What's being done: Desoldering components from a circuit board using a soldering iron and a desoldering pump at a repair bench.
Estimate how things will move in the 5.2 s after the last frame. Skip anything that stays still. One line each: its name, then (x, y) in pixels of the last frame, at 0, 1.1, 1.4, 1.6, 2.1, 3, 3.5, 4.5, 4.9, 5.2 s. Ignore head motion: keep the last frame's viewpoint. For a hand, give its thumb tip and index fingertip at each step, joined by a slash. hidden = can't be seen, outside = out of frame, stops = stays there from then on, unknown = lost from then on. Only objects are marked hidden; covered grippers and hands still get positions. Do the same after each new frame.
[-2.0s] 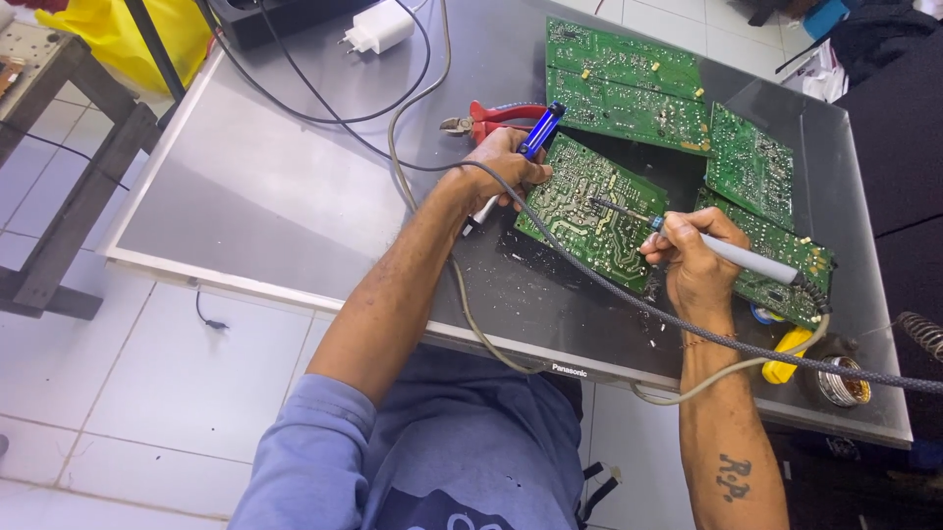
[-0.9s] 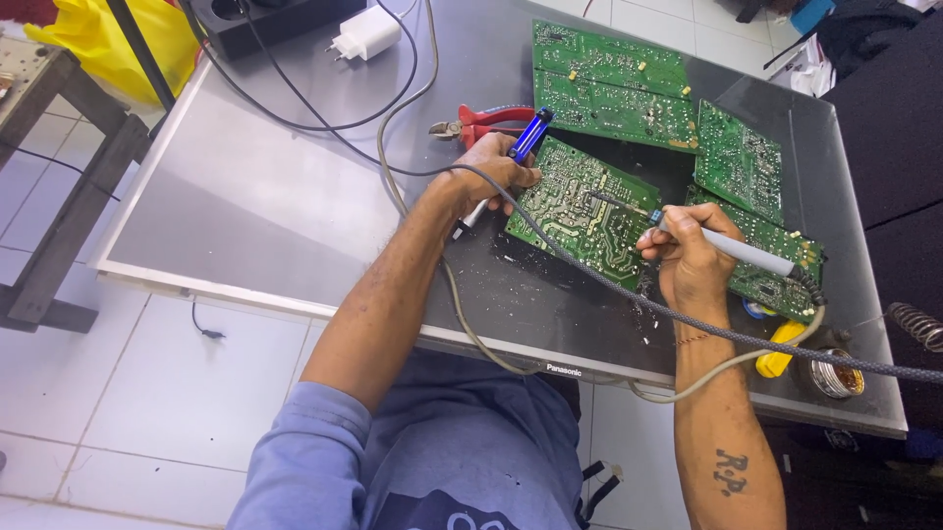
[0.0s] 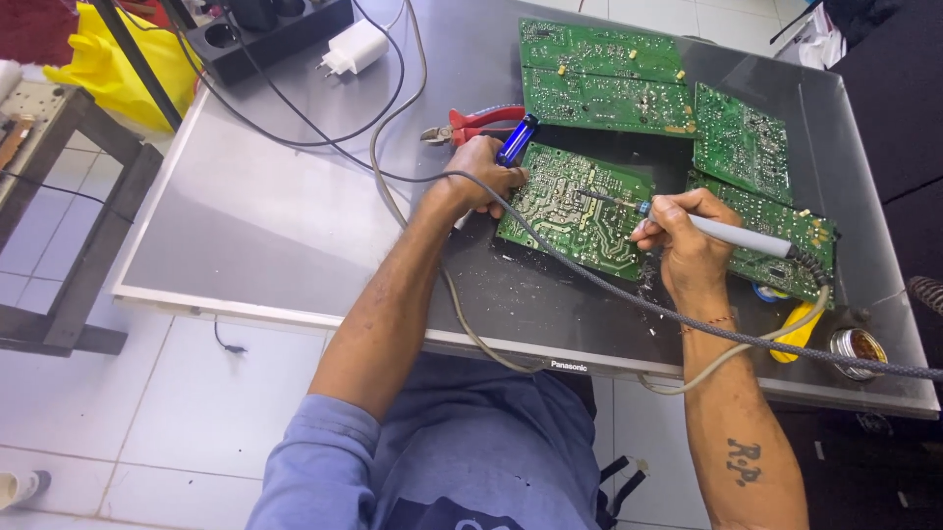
left hand: (523, 180)/(514, 179) (522, 184)/(513, 181) (522, 182)/(514, 180) (522, 182)/(515, 180) (521, 182)/(515, 178) (533, 173)/(524, 162) stops

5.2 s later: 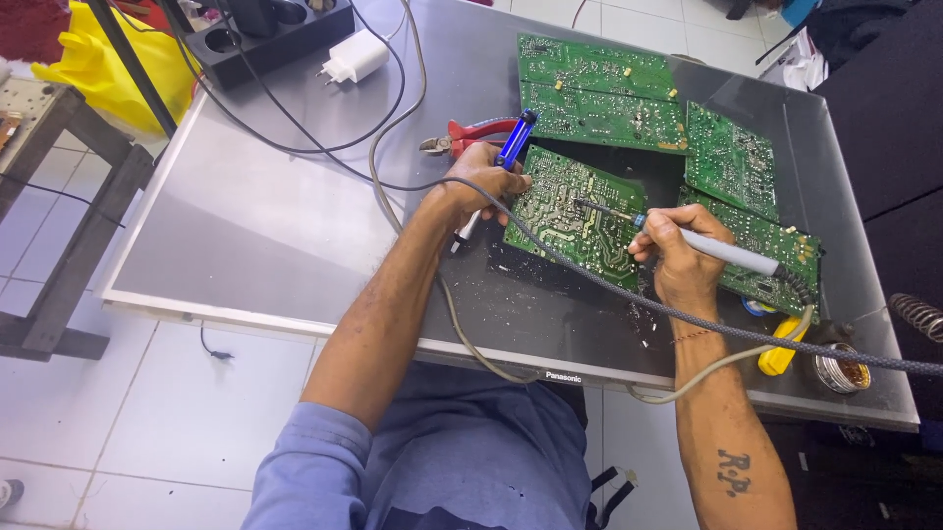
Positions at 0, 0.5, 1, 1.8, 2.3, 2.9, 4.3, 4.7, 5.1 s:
right hand: (653, 211)/(654, 215) (653, 207)/(659, 215) (654, 204)/(663, 222) (635, 221)/(642, 224) (642, 220)/(651, 224) (641, 216)/(650, 222) stops

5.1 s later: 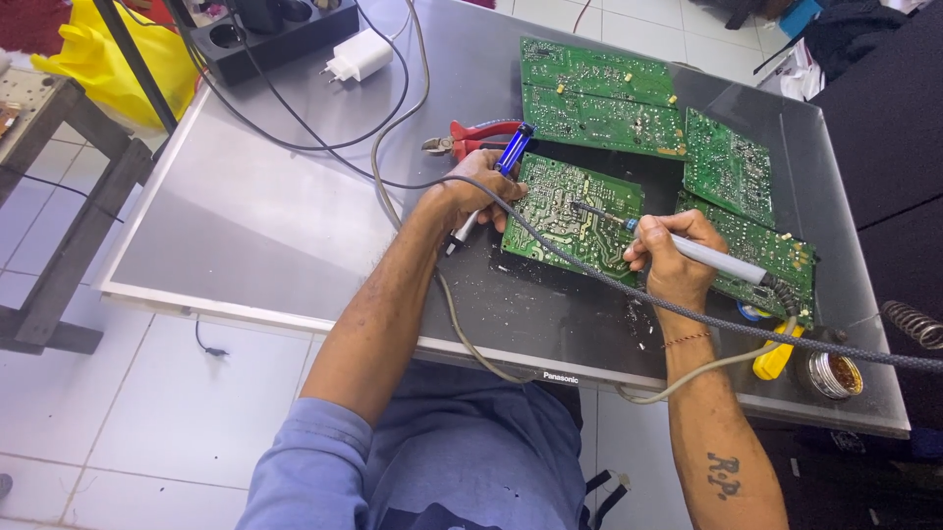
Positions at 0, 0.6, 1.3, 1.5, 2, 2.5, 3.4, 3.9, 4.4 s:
grey-handled soldering iron: (688, 249) (693, 246) (692, 247) (688, 253) (671, 268) (686, 255) (692, 248) stops
right hand: (645, 215)/(652, 226) (650, 214)/(657, 224) (648, 216)/(656, 226) (639, 220)/(650, 228) (626, 231)/(633, 239) (640, 223)/(646, 229) (647, 218)/(654, 227) stops

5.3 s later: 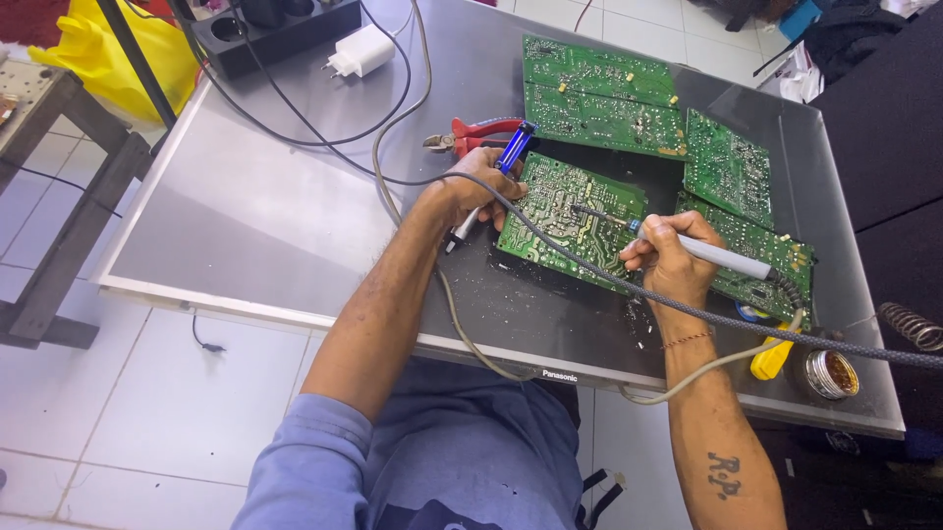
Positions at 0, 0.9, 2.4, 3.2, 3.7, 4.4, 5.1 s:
right hand: (650, 217)/(656, 228) (654, 217)/(658, 228) (656, 215)/(659, 229) (655, 216)/(660, 228) (655, 216)/(659, 229) (645, 217)/(651, 231) (632, 225)/(641, 228)

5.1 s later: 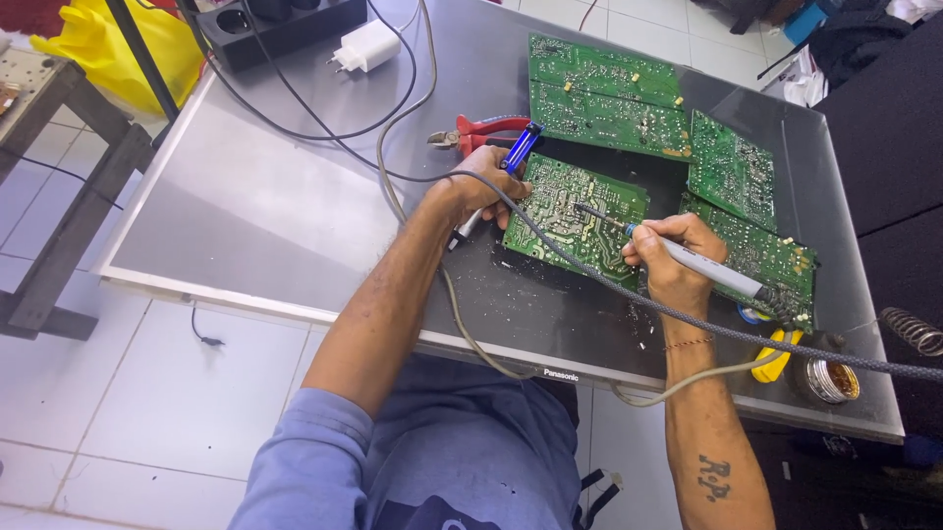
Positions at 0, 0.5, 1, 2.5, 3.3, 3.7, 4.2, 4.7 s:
grey-handled soldering iron: (687, 258) (690, 251) (689, 254) (722, 227) (696, 233) (698, 233) (688, 253) (683, 259)
green circuit board: (576, 218) (575, 218) (575, 219) (563, 229) stops
right hand: (637, 226)/(645, 229) (639, 224)/(646, 226) (639, 225)/(645, 230) (674, 204)/(676, 219) (645, 209)/(650, 218) (648, 210)/(653, 218) (634, 230)/(640, 228) (623, 237)/(638, 229)

